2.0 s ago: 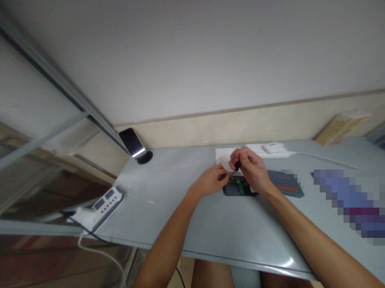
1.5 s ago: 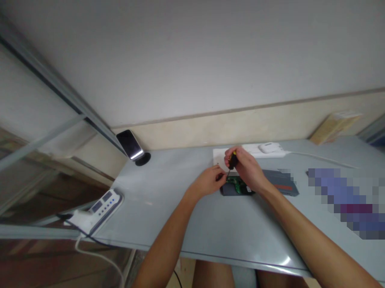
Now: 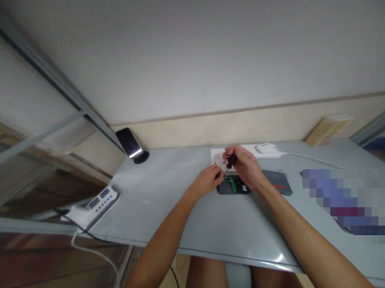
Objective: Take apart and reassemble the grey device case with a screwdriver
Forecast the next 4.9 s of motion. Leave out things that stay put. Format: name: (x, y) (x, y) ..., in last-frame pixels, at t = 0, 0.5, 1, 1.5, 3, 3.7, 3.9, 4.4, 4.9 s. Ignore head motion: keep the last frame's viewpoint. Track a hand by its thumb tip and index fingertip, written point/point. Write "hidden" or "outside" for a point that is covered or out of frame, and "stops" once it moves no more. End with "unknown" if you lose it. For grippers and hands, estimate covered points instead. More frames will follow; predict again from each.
black and yellow screwdriver: (232, 161) (229, 162) (233, 159) (232, 158) (237, 158) (251, 155) (252, 155) (241, 160) (237, 163)
right hand: (237, 147)/(231, 155) (231, 151)/(228, 156) (238, 146)/(231, 151) (239, 146)/(227, 153) (245, 144)/(233, 148) (266, 137)/(258, 143) (265, 137)/(258, 144) (245, 146)/(240, 156) (241, 147)/(237, 157)

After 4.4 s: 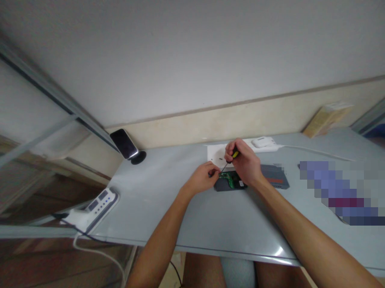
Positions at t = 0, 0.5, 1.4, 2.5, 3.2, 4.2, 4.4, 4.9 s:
right hand: (237, 140)/(233, 151) (233, 142)/(231, 153) (222, 149)/(226, 153) (225, 149)/(229, 153) (236, 140)/(225, 146) (224, 149)/(229, 152) (232, 143)/(223, 147) (238, 139)/(229, 147)

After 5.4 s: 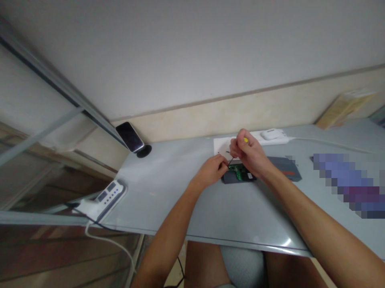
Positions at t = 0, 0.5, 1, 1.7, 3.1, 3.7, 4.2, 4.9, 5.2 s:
black and yellow screwdriver: (244, 142) (240, 147) (241, 148) (244, 143) (246, 142) (239, 143) (238, 143) (241, 143) (232, 147)
right hand: (237, 138)/(240, 143) (242, 137)/(246, 140) (241, 137)/(246, 141) (253, 126)/(245, 136) (239, 135)/(241, 140) (245, 131)/(234, 138) (246, 129)/(235, 138) (232, 139)/(238, 142) (221, 147)/(223, 138)

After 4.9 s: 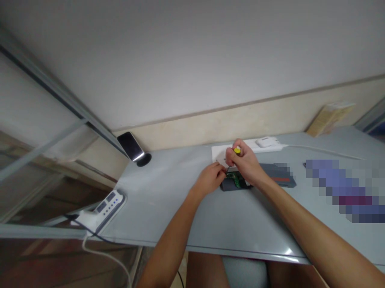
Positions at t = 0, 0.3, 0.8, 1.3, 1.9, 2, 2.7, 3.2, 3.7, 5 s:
black and yellow screwdriver: (236, 152) (228, 155) (266, 171) (259, 179) (252, 190) (250, 191) (249, 199) (243, 205) (245, 210) (242, 209)
grey device base with green circuit board: (236, 182) (236, 182) (237, 184) (235, 189) (229, 189) hidden hidden hidden hidden hidden
grey case cover with red lettering: (279, 175) (279, 175) (268, 176) (253, 181) (243, 186) (240, 187) (241, 190) (240, 190) (241, 189) (241, 192)
left hand: (222, 172)/(226, 175) (222, 171)/(227, 173) (229, 178)/(228, 170) (228, 192)/(228, 171) (231, 198)/(226, 170) (233, 201)/(227, 170) (234, 204)/(229, 179) (233, 202)/(228, 180) (232, 205)/(228, 181) (232, 204)/(228, 184)
right hand: (228, 148)/(234, 150) (218, 156)/(220, 147) (265, 182)/(256, 165) (261, 186)/(247, 174) (251, 195)/(237, 180) (246, 197)/(233, 183) (249, 201)/(235, 187) (252, 207)/(234, 189) (254, 212)/(235, 193) (249, 212)/(235, 195)

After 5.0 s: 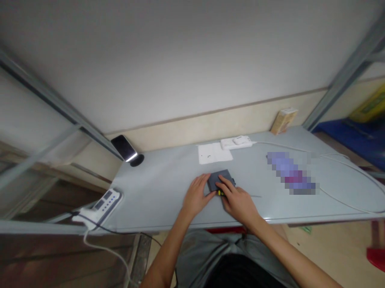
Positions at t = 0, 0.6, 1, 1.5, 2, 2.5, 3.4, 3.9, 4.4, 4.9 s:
black and yellow screwdriver: (221, 193) (262, 191) (251, 163) (232, 159) (232, 160) (234, 159) (238, 160) (237, 160) (260, 159) (260, 157)
grey case cover with red lettering: (220, 180) (218, 180) (218, 180) (215, 167) (215, 166) (216, 167) (216, 167) (216, 167) (217, 166) (219, 167)
left hand: (214, 191)/(211, 175) (213, 192)/(211, 178) (212, 190)/(211, 179) (204, 167)/(207, 169) (205, 162)/(208, 170) (199, 156)/(203, 160) (210, 157)/(210, 156) (211, 158)/(211, 160) (208, 160)/(212, 157) (221, 169)/(225, 165)
right hand: (227, 194)/(216, 183) (254, 184)/(254, 181) (248, 159)/(248, 161) (228, 159)/(228, 157) (227, 160)/(227, 158) (230, 158)/(229, 157) (238, 156)/(235, 157) (236, 158)/(234, 159) (259, 153)/(259, 157) (258, 151)/(258, 155)

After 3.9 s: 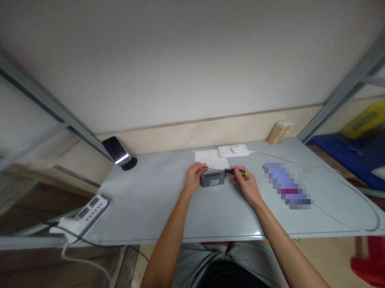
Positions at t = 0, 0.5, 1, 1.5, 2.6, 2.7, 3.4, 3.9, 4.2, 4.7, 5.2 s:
black and yellow screwdriver: (235, 171) (258, 172) (259, 170) (252, 165) (240, 163) (237, 158) (228, 162) stops
left hand: (208, 167)/(208, 169) (206, 170)/(209, 167) (218, 179)/(222, 175) (218, 180)/(223, 177) (218, 180)/(223, 177) (218, 180)/(223, 178) (198, 170)/(203, 162) (199, 170)/(204, 164) (205, 167)/(203, 164) stops
right hand: (234, 169)/(231, 169) (258, 165)/(256, 170) (256, 164)/(256, 168) (246, 158)/(249, 163) (250, 149)/(241, 156) (248, 150)/(241, 155) (230, 158)/(228, 159) stops

